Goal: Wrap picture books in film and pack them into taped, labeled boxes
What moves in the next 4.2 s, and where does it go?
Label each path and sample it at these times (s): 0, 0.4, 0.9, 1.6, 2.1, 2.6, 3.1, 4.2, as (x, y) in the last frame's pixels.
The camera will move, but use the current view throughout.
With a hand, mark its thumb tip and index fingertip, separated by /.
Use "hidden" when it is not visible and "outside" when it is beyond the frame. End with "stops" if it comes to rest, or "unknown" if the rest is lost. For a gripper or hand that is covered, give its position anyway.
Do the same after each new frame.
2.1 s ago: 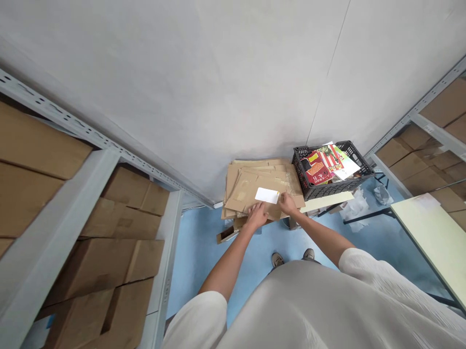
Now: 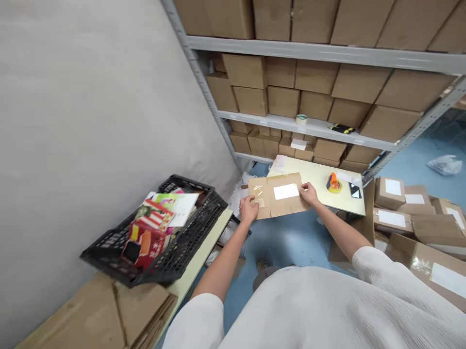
small cardboard box with white label: (278, 195) (296, 182) (300, 171) (303, 162) (303, 159) (302, 161) (303, 161) (305, 164)
left hand: (256, 203)/(254, 198) (275, 181)/(276, 179) (286, 162)/(285, 163) (290, 152)/(291, 156) (292, 154)/(290, 154) (288, 161)/(291, 157) (293, 158)/(293, 154) (298, 162)/(297, 155)
right hand: (301, 190)/(302, 187) (317, 183)/(320, 178) (316, 174)/(320, 171) (321, 160)/(319, 163) (317, 157)/(318, 158) (317, 160)/(316, 157) (318, 160)/(315, 160) (324, 185)/(326, 184)

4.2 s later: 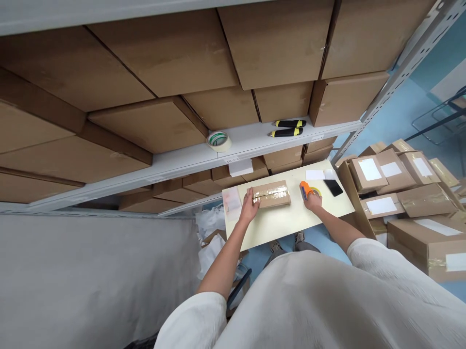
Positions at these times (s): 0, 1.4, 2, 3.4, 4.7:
orange and blue tape dispenser: (309, 192) (300, 181) (282, 188) (278, 193) (279, 194)
left hand: (261, 200)/(253, 187) (262, 206)/(256, 187) (271, 213)/(268, 194) (258, 196)/(258, 192) (269, 196)/(265, 192)
right hand: (304, 200)/(304, 195) (307, 185)/(307, 188) (292, 186)/(293, 189) (290, 199)/(286, 191) (292, 199)/(287, 191)

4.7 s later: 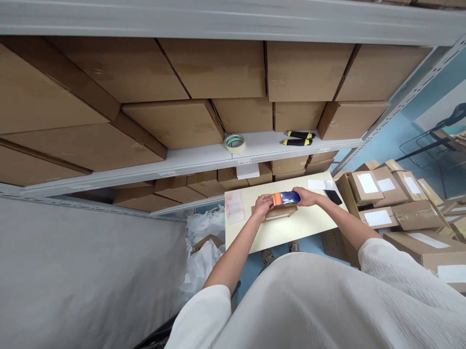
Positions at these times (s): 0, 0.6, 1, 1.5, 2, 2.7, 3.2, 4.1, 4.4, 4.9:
orange and blue tape dispenser: (286, 199) (281, 199) (280, 199) (277, 203) (274, 204) (274, 204) (274, 203) (283, 203) (290, 201) (309, 196)
left hand: (276, 200)/(271, 196) (266, 202)/(255, 198) (254, 206)/(244, 201) (254, 209)/(247, 204) (254, 210)/(248, 205) (256, 210)/(252, 205) (270, 220)/(264, 197) stops
right hand: (297, 205)/(293, 197) (293, 206)/(289, 198) (294, 207)/(288, 197) (290, 209)/(285, 200) (285, 213)/(282, 201) (286, 211)/(281, 200) (285, 210)/(280, 199) (296, 208)/(291, 200) (303, 204)/(298, 197) (323, 201)/(317, 193)

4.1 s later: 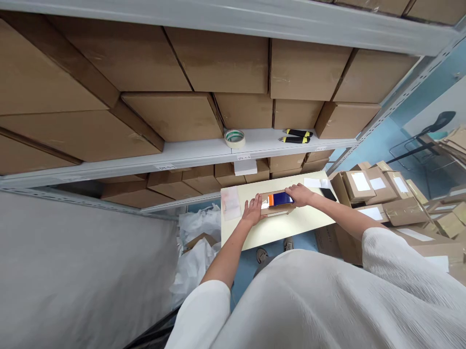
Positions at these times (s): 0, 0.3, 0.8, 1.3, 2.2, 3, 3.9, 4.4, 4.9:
small cardboard box with white label: (276, 206) (275, 205) (274, 203) (275, 203) (270, 203) (266, 205) stops
orange and blue tape dispenser: (280, 199) (287, 197) (306, 193) (310, 192) (306, 193) (305, 195) (292, 195) (291, 196) (306, 199)
left hand: (268, 214)/(262, 195) (267, 214)/(262, 195) (265, 214)/(261, 195) (265, 214)/(261, 196) (286, 210)/(282, 191) (281, 213)/(278, 193) stops
right hand: (293, 204)/(288, 195) (300, 200)/(295, 193) (318, 198)/(313, 190) (321, 195)/(315, 189) (317, 195)/(310, 190) (318, 197)/(309, 192) (298, 199)/(293, 193) (290, 201)/(289, 196) (302, 195)/(306, 197)

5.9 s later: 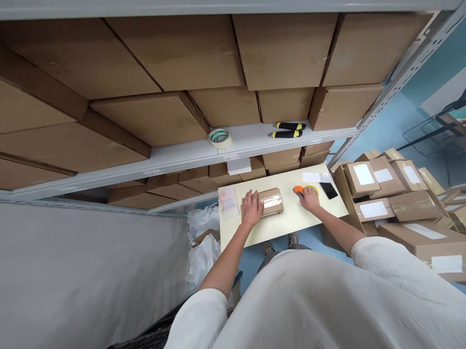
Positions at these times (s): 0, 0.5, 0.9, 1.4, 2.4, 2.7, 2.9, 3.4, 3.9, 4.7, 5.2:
left hand: (261, 202)/(257, 191) (251, 203)/(245, 197) (245, 198)/(245, 194) (252, 213)/(248, 206) (245, 197)/(233, 195) (247, 196)/(248, 189) (251, 195)/(252, 190) (255, 211)/(256, 203) (255, 215)/(255, 212) (257, 219)/(255, 204) (258, 219)/(255, 198)
right hand: (300, 197)/(301, 191) (273, 198)/(277, 188) (275, 191)/(279, 185) (280, 201)/(283, 202) (284, 188)/(286, 185) (280, 188)/(278, 183) (275, 193)/(270, 192) (286, 196)/(284, 195) (281, 197)/(274, 189) (278, 185)/(276, 183) (270, 202)/(266, 185)

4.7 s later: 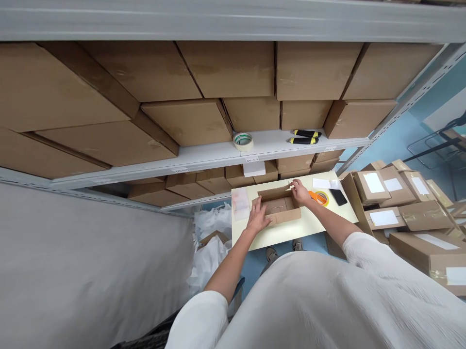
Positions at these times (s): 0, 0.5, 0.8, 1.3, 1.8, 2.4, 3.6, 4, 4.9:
film-wrapped pink picture book: (240, 204) (240, 204) (240, 204) (240, 204) (240, 204) (241, 203) (259, 183) (275, 197) (281, 205)
left hand: (270, 220)/(268, 206) (271, 221)/(268, 200) (271, 221)/(268, 201) (258, 208)/(257, 199) (235, 210)/(232, 209) (240, 209)/(234, 208) (251, 192)/(250, 188) (263, 201)/(264, 200) (252, 205)/(253, 202)
right hand: (292, 188)/(290, 186) (283, 204)/(280, 188) (284, 217)/(277, 193) (287, 218)/(278, 192) (288, 218)/(279, 190) (287, 217)/(279, 190) (285, 218)/(280, 189) (289, 215)/(289, 186) (306, 192)/(305, 185)

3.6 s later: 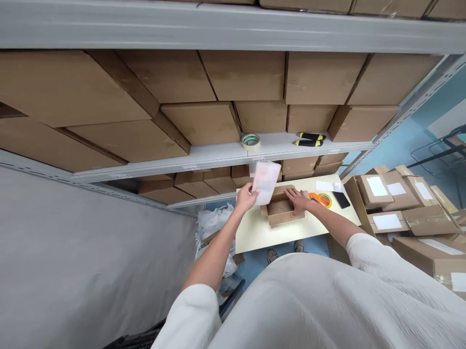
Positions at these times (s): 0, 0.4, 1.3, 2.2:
film-wrapped pink picture book: (265, 182) (280, 197) (285, 205) (285, 205)
left hand: (257, 191)/(256, 187) (267, 200)/(269, 199) (257, 203)/(258, 201) (273, 211)/(267, 203)
right hand: (289, 218)/(284, 190) (293, 215)/(293, 186) (310, 193)/(308, 187) (302, 197)/(297, 192)

